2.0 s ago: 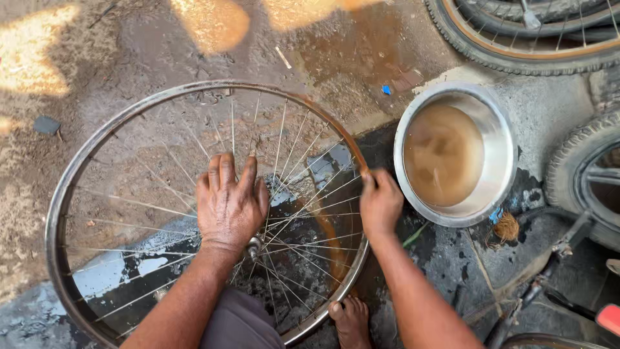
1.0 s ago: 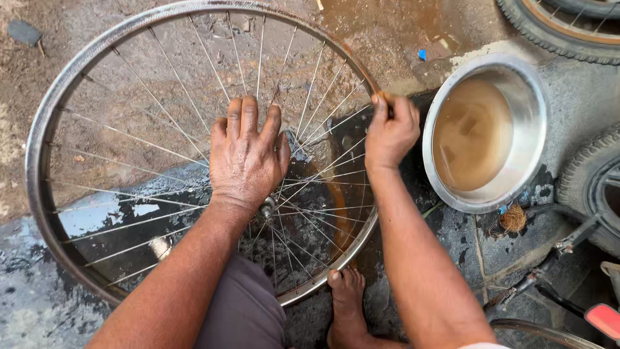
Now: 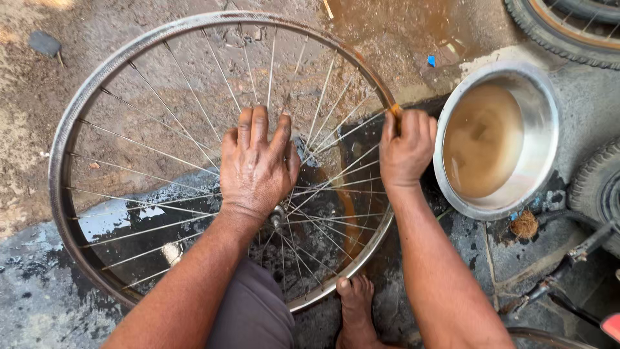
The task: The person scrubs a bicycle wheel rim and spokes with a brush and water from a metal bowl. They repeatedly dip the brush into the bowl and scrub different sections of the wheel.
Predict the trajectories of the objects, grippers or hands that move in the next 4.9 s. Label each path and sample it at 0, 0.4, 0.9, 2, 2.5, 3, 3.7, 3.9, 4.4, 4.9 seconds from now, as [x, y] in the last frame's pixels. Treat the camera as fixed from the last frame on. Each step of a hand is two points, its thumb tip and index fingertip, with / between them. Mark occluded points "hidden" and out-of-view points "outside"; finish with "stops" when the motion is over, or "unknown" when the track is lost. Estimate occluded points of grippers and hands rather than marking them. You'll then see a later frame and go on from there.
small rust-stained scrubbing pad: [396, 112] [403, 131] [404, 182] [394, 131] [393, 194] [393, 169] [389, 180] [381, 119] [336, 46] [276, 10]
left hand: [291, 146]/[282, 114] [290, 147]/[284, 113] [294, 140]/[289, 105] [290, 142]/[285, 102] [290, 140]/[286, 100] [285, 142]/[281, 104] [281, 151]/[279, 109] [282, 148]/[277, 106] [280, 155]/[279, 108] [281, 155]/[281, 106]
right hand: [389, 115]/[400, 121] [400, 136]/[406, 137] [404, 176]/[408, 178] [394, 135]/[396, 140] [395, 179]/[395, 190] [393, 161]/[391, 164] [391, 172]/[388, 178] [381, 122]/[382, 120] [332, 51]/[335, 50] [274, 20]/[276, 23]

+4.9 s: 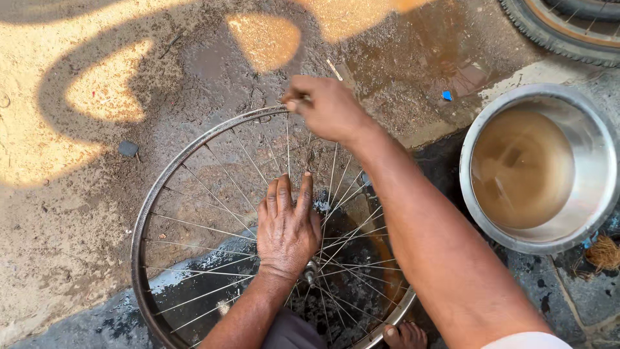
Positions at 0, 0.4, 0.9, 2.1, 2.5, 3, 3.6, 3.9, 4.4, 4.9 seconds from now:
small rust-stained scrubbing pad: [294, 99] [353, 116] [353, 119] [198, 143] [282, 107] [283, 109] [210, 137] [388, 142] [299, 109] [317, 106]
left hand: [311, 210]/[304, 173] [301, 216]/[293, 179] [302, 214]/[294, 180] [302, 216]/[296, 184] [302, 215]/[299, 183] [302, 215]/[299, 181] [309, 212]/[303, 184] [305, 213]/[300, 182] stops
right hand: [293, 106]/[295, 107] [348, 121]/[349, 115] [345, 115]/[355, 119] [203, 138]/[214, 136] [279, 110]/[278, 105] [281, 116]/[283, 112] [238, 123]/[237, 125] [376, 132]/[378, 127] [304, 114]/[308, 102] [318, 116]/[323, 108]

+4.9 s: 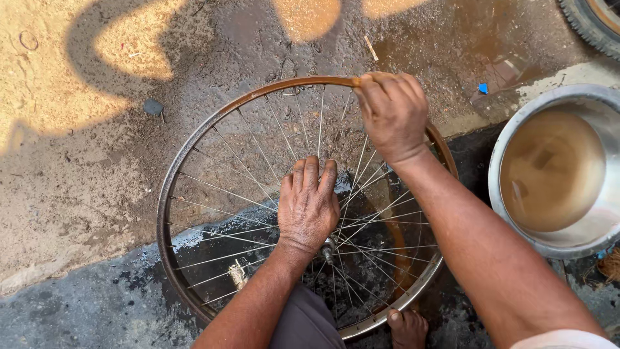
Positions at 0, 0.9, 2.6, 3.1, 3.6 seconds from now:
small rust-stained scrubbing pad: [357, 82] [310, 84] [329, 61] [404, 71] [339, 81]
right hand: [356, 93]/[363, 85] [294, 88]/[303, 82] [324, 70]/[338, 69] [385, 60]/[397, 68] [329, 83]/[331, 82]

